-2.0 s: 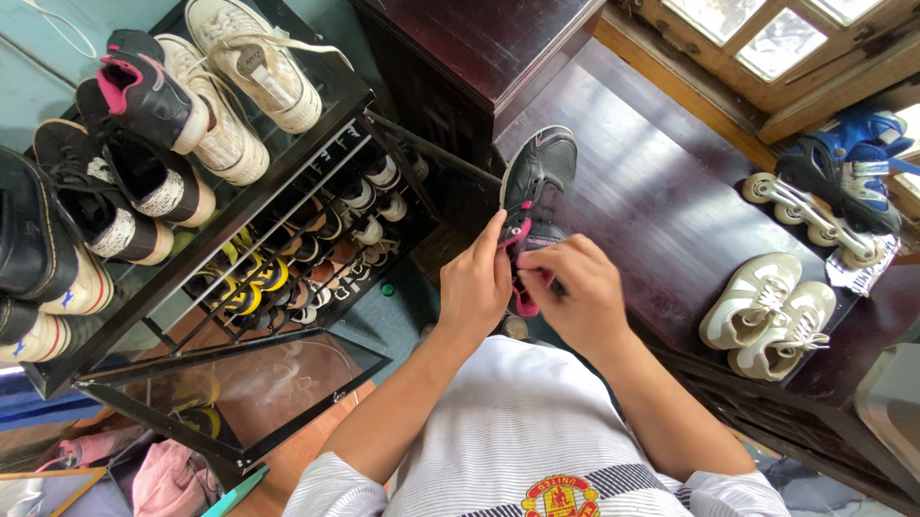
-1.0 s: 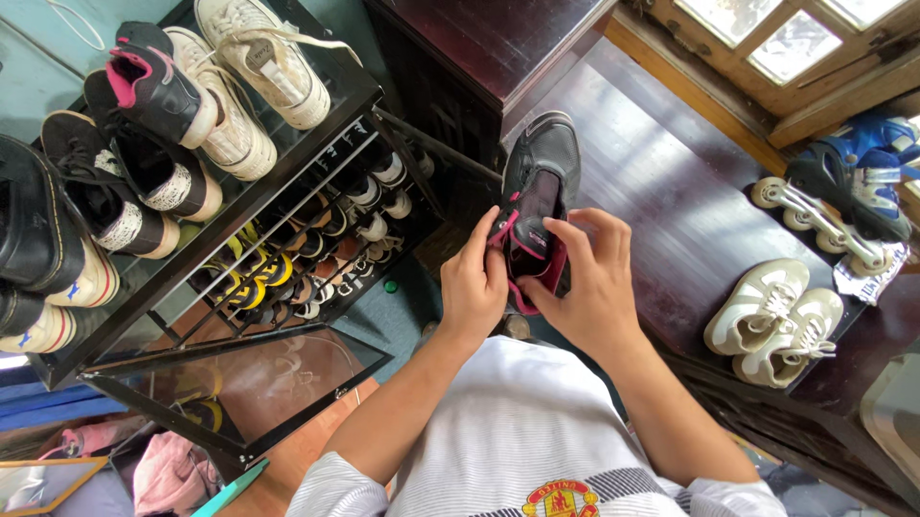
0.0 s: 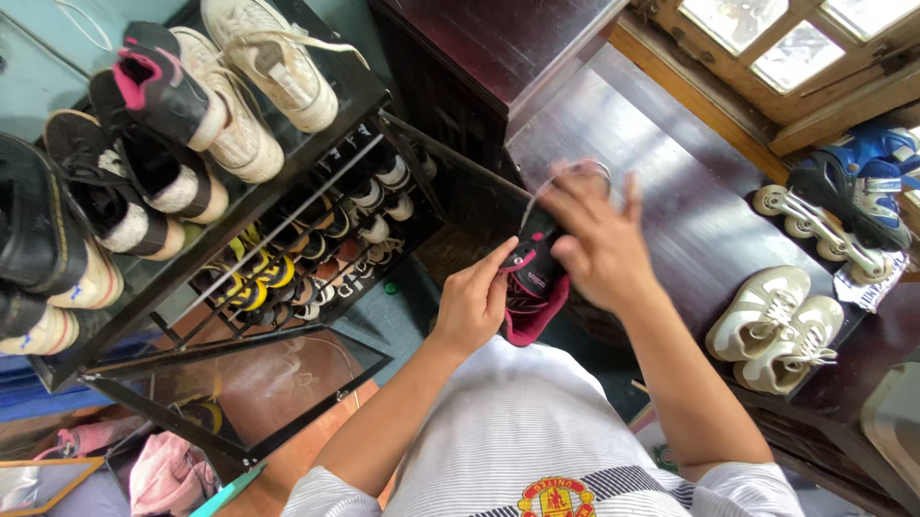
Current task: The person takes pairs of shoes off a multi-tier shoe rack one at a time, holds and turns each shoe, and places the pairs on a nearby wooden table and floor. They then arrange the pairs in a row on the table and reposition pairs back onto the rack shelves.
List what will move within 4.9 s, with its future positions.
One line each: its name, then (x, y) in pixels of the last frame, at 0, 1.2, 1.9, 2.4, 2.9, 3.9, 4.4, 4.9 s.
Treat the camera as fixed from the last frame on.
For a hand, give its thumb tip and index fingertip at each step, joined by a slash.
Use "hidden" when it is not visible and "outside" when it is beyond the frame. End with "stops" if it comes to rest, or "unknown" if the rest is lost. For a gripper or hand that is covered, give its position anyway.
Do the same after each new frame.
black sneaker with pink lining: (543, 256) (464, 215) (464, 243) (481, 244) (465, 250) (541, 314) (595, 324) (626, 349)
left hand: (501, 271)/(514, 239) (431, 272)/(441, 210) (445, 249)/(449, 181) (456, 294)/(455, 208) (428, 263)/(440, 216) (504, 314)/(524, 276) (560, 326)/(565, 300) (589, 351)/(596, 320)
right hand: (547, 242)/(546, 192) (493, 249)/(499, 199) (489, 277)/(497, 230) (502, 282)/(519, 237) (441, 285)/(465, 228) (531, 325)/(546, 267) (600, 395)/(631, 324) (586, 426)/(633, 357)

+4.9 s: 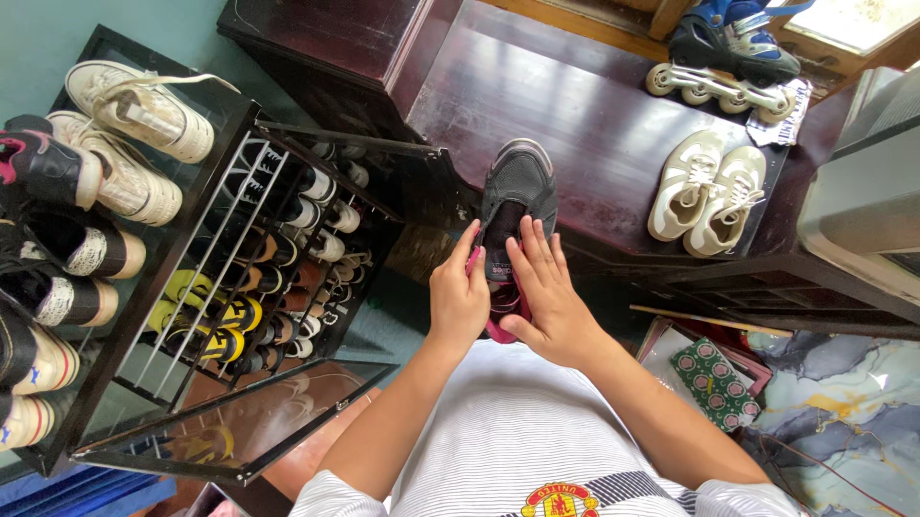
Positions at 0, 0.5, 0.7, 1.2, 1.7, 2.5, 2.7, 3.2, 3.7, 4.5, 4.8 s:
black sneaker with pink lining: (510, 233) (531, 230) (541, 229) (566, 204) (570, 210) (605, 203) (611, 209) (645, 174) (647, 172) (631, 160) (631, 160)
left hand: (483, 249)/(479, 219) (528, 268)/(497, 221) (535, 259)/(519, 192) (546, 253)/(536, 182) (528, 217)/(538, 185) (585, 216)/(590, 184) (596, 221)/(603, 186) (637, 192)/(639, 154) (644, 193)/(646, 156) (522, 189)/(518, 171) (460, 183)/(452, 164)
right hand: (501, 315)/(512, 234) (552, 257)/(568, 214) (558, 257)/(576, 212) (576, 223)/(599, 192) (577, 217)/(600, 201) (625, 221)/(628, 213) (639, 210)/(641, 204) (649, 191)/(671, 165) (644, 193)/(673, 167) (560, 177)/(572, 132) (486, 165)/(486, 116)

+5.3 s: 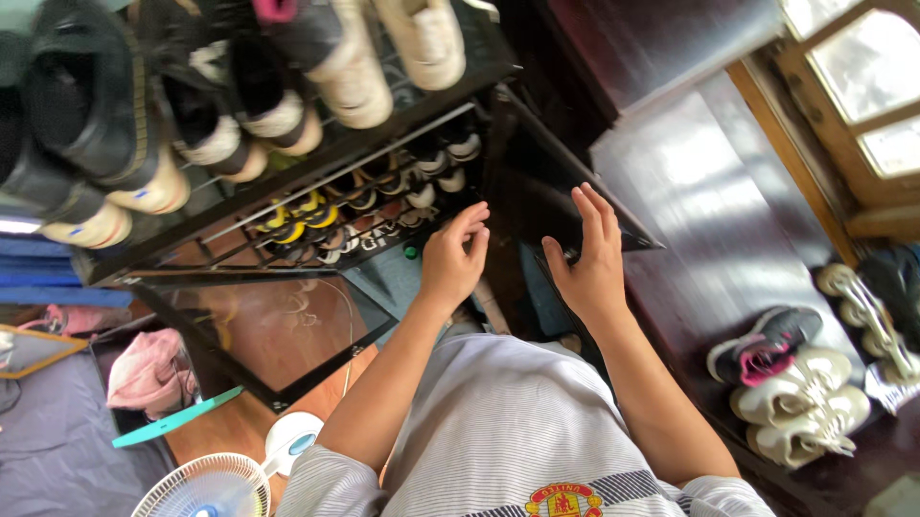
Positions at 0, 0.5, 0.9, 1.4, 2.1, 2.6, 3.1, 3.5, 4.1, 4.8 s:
black sneaker with pink lining: (305, 29) (305, 29) (305, 29) (305, 29) outside (278, 56) (345, 211) (379, 232) (427, 233) (434, 224)
left hand: (485, 229)/(483, 202) (342, 201)/(318, 166) (305, 190)/(235, 146) (296, 80)/(223, 30) (281, 30)/(257, 4) (263, 99)/(226, 60) (325, 227)/(323, 172) (354, 234)/(360, 191) (404, 239)/(413, 194) (416, 255)/(401, 214)
right hand: (548, 239)/(576, 189) (406, 201)/(411, 132) (358, 158)/(357, 74) (323, 86)/outside (317, 95)/outside (283, 151)/(285, 70) (296, 204)/(322, 134) (365, 209)/(379, 159) (413, 222)/(420, 171) (449, 240)/(455, 170)

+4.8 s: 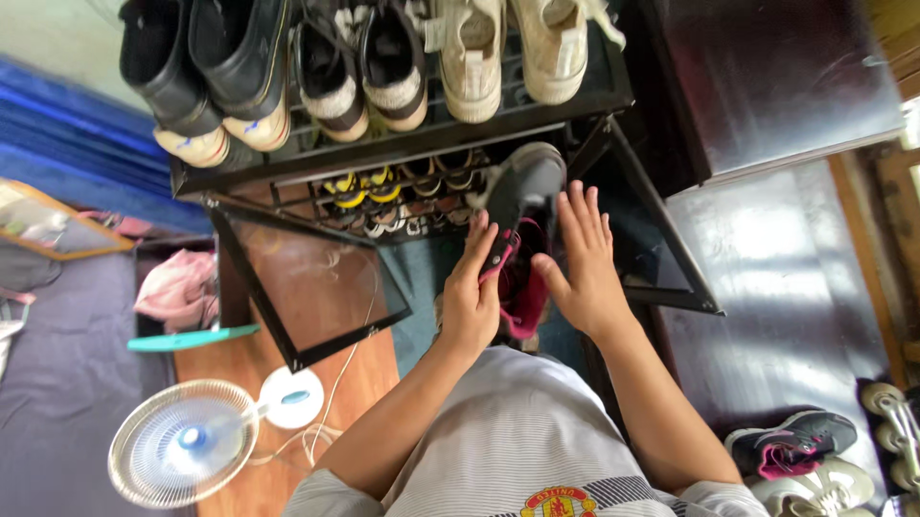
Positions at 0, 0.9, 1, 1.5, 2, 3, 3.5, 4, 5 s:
black sneaker with pink lining: (520, 241) (551, 247) (530, 250) (492, 295) (461, 259) (450, 262) (468, 266) (489, 244) (606, 269)
left hand: (493, 265)/(493, 223) (563, 320)/(537, 251) (526, 286)/(488, 230) (464, 285)/(468, 257) (421, 255)/(438, 248) (419, 260)/(424, 232) (435, 255)/(442, 229) (462, 255)/(461, 222) (618, 263)/(615, 205)
right hand: (531, 261)/(559, 197) (577, 285)/(592, 240) (561, 299)/(573, 252) (499, 309)/(517, 233) (428, 351)/(444, 267) (441, 282)/(477, 216) (454, 300)/(494, 225) (475, 301)/(508, 234) (645, 278)/(645, 233)

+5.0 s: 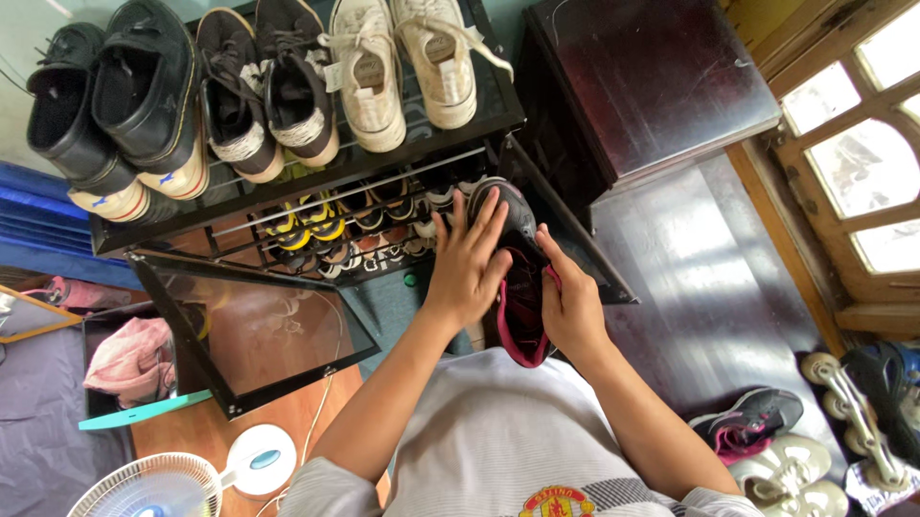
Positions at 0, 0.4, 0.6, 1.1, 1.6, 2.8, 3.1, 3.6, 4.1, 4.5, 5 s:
black sneaker with pink lining: (517, 270) (540, 258) (547, 248) (528, 240) (525, 268) (420, 284) (402, 290) (365, 257) (380, 262) (395, 249) (385, 248)
left hand: (519, 261)/(512, 209) (557, 298)/(528, 231) (557, 281)/(516, 220) (507, 256)/(485, 225) (502, 275)/(497, 239) (401, 297)/(403, 251) (387, 302)/(389, 258) (351, 270)/(346, 238) (331, 244)/(331, 185) (385, 258)/(359, 197) (375, 267)/(358, 226)
right hand: (549, 272)/(541, 231) (576, 263)/(572, 224) (580, 257)/(579, 216) (551, 274)/(560, 221) (535, 255)/(521, 210) (399, 288)/(402, 237) (391, 294)/(394, 244) (362, 304)/(376, 238) (419, 289)/(408, 244) (432, 268)/(427, 230) (405, 282)/(419, 226)

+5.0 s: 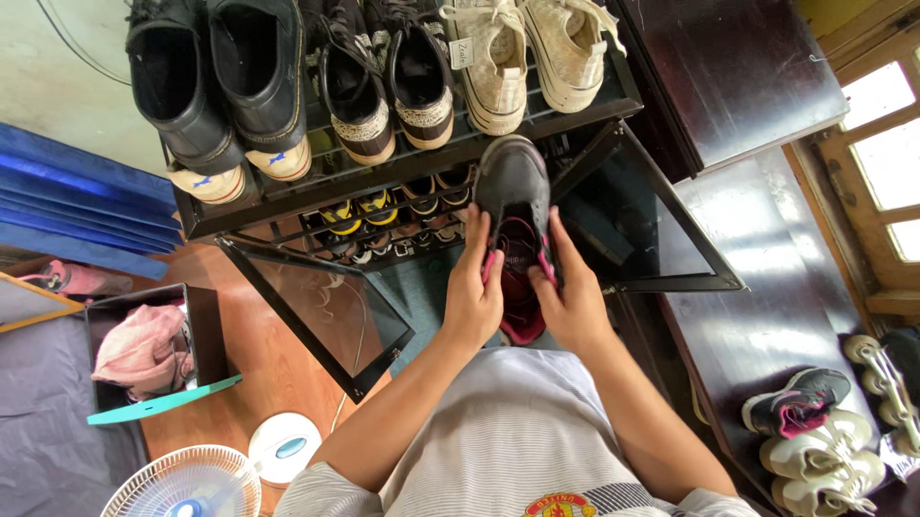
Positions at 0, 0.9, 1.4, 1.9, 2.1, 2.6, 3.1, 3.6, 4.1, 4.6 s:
black sneaker with pink lining: (515, 234) (518, 249) (525, 267) (529, 266) (538, 262) (575, 263) (614, 217) (689, 266) (715, 312) (742, 321)
left hand: (499, 254)/(483, 211) (491, 258)/(489, 221) (511, 271)/(515, 233) (514, 267)/(516, 231) (518, 264)/(521, 228) (555, 265)/(556, 229) (658, 313)/(640, 249) (656, 295)/(636, 253) (687, 318)/(684, 287) (702, 317)/(711, 289)
right hand: (539, 270)/(557, 212) (530, 274)/(552, 210) (526, 286)/(527, 215) (532, 273)/(550, 208) (548, 259)/(565, 200) (565, 287)/(580, 219) (649, 261)/(654, 215) (705, 319)/(743, 249) (736, 315)/(740, 259) (742, 328)/(813, 277)

